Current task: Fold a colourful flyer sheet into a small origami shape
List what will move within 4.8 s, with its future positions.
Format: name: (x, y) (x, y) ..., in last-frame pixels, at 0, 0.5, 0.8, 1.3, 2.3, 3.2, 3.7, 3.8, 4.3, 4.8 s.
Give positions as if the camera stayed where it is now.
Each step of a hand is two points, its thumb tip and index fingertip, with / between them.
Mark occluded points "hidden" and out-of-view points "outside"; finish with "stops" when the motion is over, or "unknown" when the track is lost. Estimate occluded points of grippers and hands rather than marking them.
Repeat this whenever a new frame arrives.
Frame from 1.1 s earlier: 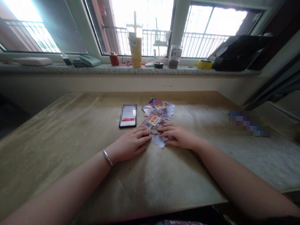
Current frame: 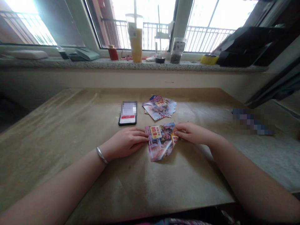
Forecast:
left hand: (144, 143)/(152, 142) (146, 147)/(155, 146) (147, 144)/(157, 138) (151, 148)/(158, 141) (146, 153)/(157, 144) (145, 144)/(152, 139) (145, 144)/(152, 138) (146, 144)/(153, 138) (150, 146)/(157, 138) (150, 146)/(157, 138)
right hand: (175, 133)/(176, 138) (162, 132)/(162, 135) (158, 130)/(158, 132) (161, 134)/(161, 137) (167, 137)/(158, 135) (163, 143)/(155, 136) (161, 142)/(154, 135) (161, 143)/(154, 136) (161, 143)/(155, 136) (162, 141)/(160, 138)

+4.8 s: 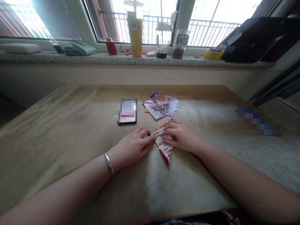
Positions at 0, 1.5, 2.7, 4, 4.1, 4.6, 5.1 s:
left hand: (151, 146)/(158, 138) (154, 151)/(162, 141) stops
right hand: (164, 141)/(162, 138) (172, 139)/(170, 137) (175, 130)/(171, 126) (174, 122)/(174, 120) (174, 122)/(174, 120) (175, 120)/(175, 120) (177, 121)/(175, 119)

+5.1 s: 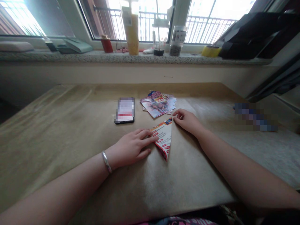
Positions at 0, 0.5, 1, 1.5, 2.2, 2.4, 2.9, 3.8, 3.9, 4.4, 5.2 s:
colourful flyer sheet: (164, 137) (163, 137) (158, 134) (154, 128) (153, 128) (153, 129) (153, 129) (151, 129) (151, 129) stops
left hand: (151, 150)/(160, 139) (150, 150)/(158, 137) (147, 140)/(154, 134) (148, 140)/(153, 137) (148, 141)/(156, 139) (148, 141)/(156, 139) (146, 142)/(155, 140) (140, 141)/(148, 141) (139, 141)/(146, 142) (134, 141)/(142, 143) (125, 140)/(133, 146)
right hand: (175, 119)/(173, 117) (170, 137)/(163, 134) (167, 135)/(162, 129) (162, 135)/(158, 131) (164, 136)/(155, 130) (163, 136)/(156, 136) (163, 138)/(158, 140) stops

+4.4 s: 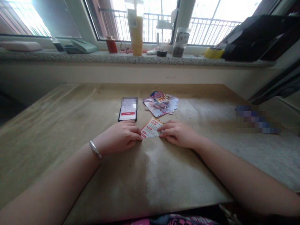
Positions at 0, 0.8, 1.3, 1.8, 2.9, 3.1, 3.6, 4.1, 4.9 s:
left hand: (137, 139)/(144, 141) (128, 137)/(136, 144) (123, 138)/(129, 144) (137, 138)/(145, 136) (130, 140)/(136, 144) (129, 139)/(135, 145) (126, 140)/(133, 145) (129, 138)/(131, 145) (143, 140)/(149, 133)
right hand: (165, 136)/(160, 139) (165, 136)/(160, 139) (166, 136)/(160, 139) (163, 135)/(157, 137) (176, 132)/(170, 138) (179, 132)/(172, 138) (187, 130)/(179, 137) (188, 130)/(182, 137) (171, 130)/(163, 128)

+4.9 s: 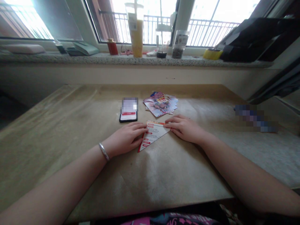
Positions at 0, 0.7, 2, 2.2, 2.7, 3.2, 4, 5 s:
colourful flyer sheet: (154, 133) (153, 132) (156, 140) (157, 139) (156, 136) (156, 136) (155, 134) (159, 129)
left hand: (144, 139)/(150, 132) (144, 138)/(149, 132) (143, 139)/(150, 132) (142, 143)/(151, 134) (146, 142)/(151, 133) (147, 146)/(151, 137) (146, 141)/(152, 131) (144, 140)/(152, 138)
right hand: (171, 128)/(163, 127) (161, 125)/(159, 115) (165, 133)/(155, 128) (163, 133)/(157, 124) (161, 140)/(155, 129) (164, 142)/(155, 131) (161, 144)/(158, 140) (167, 129)/(164, 126)

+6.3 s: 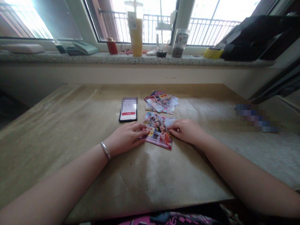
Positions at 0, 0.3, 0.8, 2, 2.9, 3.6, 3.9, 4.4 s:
left hand: (146, 139)/(151, 133) (146, 140)/(148, 135) (143, 136)/(143, 136) (139, 136)/(145, 130) (144, 137)/(151, 132) (144, 141)/(151, 134) (145, 141)/(151, 135) (147, 142)/(154, 131)
right hand: (171, 131)/(168, 132) (170, 133)/(167, 134) (168, 138)/(158, 133) (168, 136)/(165, 138) (165, 128)/(163, 125) (164, 139)/(157, 133) (163, 136)/(155, 130) (161, 134)/(156, 127)

